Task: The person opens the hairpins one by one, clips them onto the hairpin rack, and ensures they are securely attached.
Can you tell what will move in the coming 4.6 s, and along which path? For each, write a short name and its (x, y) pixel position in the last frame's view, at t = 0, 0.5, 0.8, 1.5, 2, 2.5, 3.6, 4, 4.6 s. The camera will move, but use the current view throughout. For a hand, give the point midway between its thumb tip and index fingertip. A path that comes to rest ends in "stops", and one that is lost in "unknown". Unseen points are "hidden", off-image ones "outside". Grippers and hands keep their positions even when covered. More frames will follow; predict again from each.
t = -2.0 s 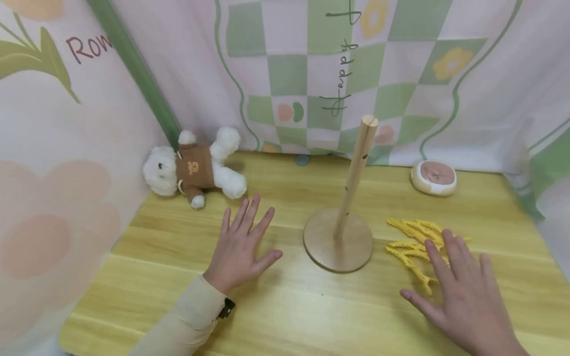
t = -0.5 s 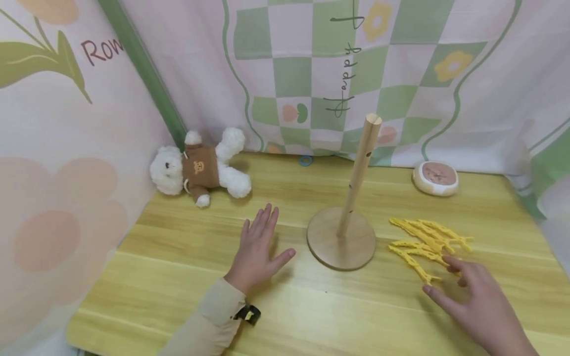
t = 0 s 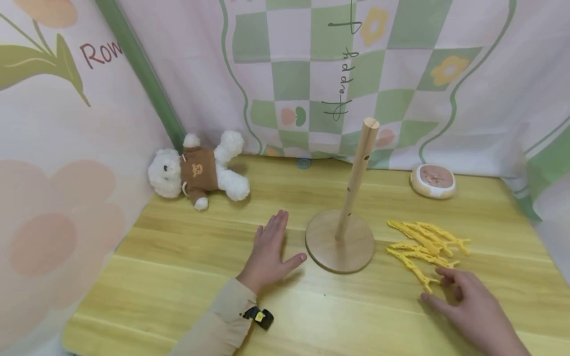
yellow hair clip: (412, 267) (412, 267) (412, 267) (397, 259) (387, 256) (379, 253) (367, 250) stops
left hand: (307, 232) (319, 237) (325, 238) (329, 241) (330, 241) unknown
right hand: (440, 282) (439, 283) (440, 282) (425, 275) (413, 273) (405, 271) (393, 265) (391, 263) (391, 260)

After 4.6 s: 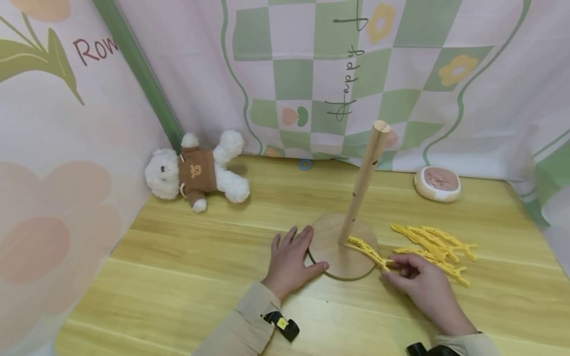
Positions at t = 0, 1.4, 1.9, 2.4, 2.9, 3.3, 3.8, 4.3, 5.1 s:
yellow hair clip: (369, 252) (369, 250) (364, 249) (358, 247) (357, 247) (354, 246) (348, 244) stops
right hand: (396, 266) (396, 261) (390, 259) (385, 257) (384, 257) (380, 255) (375, 254) stops

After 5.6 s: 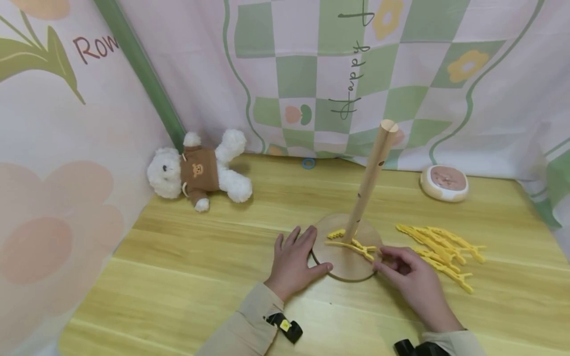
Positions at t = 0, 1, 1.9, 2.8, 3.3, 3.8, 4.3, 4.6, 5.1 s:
yellow hair clip: (444, 270) (444, 270) (444, 270) (442, 270) (443, 263) (428, 260) (412, 258) (402, 256) (390, 255)
right hand: (389, 258) (427, 274) (461, 276) (474, 276) (473, 273) (454, 273) (439, 273) (429, 270) (416, 270)

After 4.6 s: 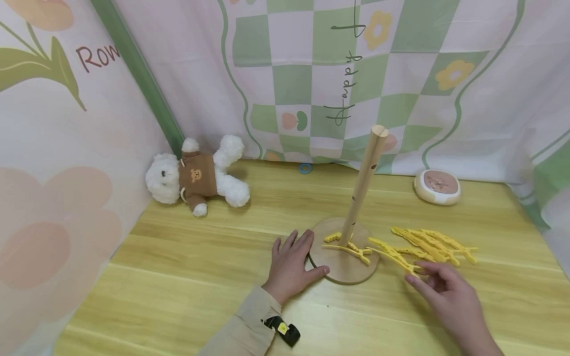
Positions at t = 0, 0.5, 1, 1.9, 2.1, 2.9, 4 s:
yellow hair clip: (395, 255) (383, 254) (374, 255) (368, 252) (366, 251) (361, 248) (359, 248)
right hand: (423, 271) (410, 271) (400, 271) (394, 266) (393, 265) (386, 260) (384, 259)

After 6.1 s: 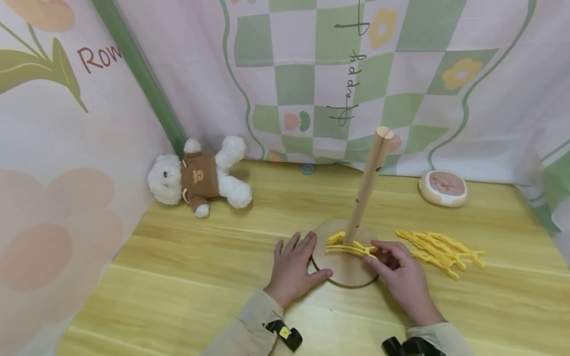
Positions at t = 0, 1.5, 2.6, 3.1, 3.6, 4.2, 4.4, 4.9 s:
yellow hair clip: (428, 247) (428, 247) (424, 248) (416, 244) (392, 246) (379, 247) (375, 247) (367, 246)
right hand: (380, 251) (433, 257) (453, 264) (445, 260) (427, 260) (414, 261) (409, 261) (401, 259)

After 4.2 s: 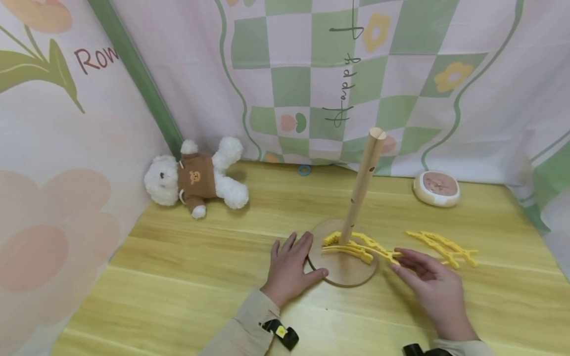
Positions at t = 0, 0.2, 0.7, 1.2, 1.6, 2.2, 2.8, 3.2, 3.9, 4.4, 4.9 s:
yellow hair clip: (374, 246) (370, 246) (362, 246) (360, 245) (360, 244) (359, 244) (351, 242) stops
right hand: (408, 260) (403, 260) (395, 258) (393, 256) (392, 254) (390, 253) (382, 248) (381, 246) (388, 245) (407, 247) (437, 253)

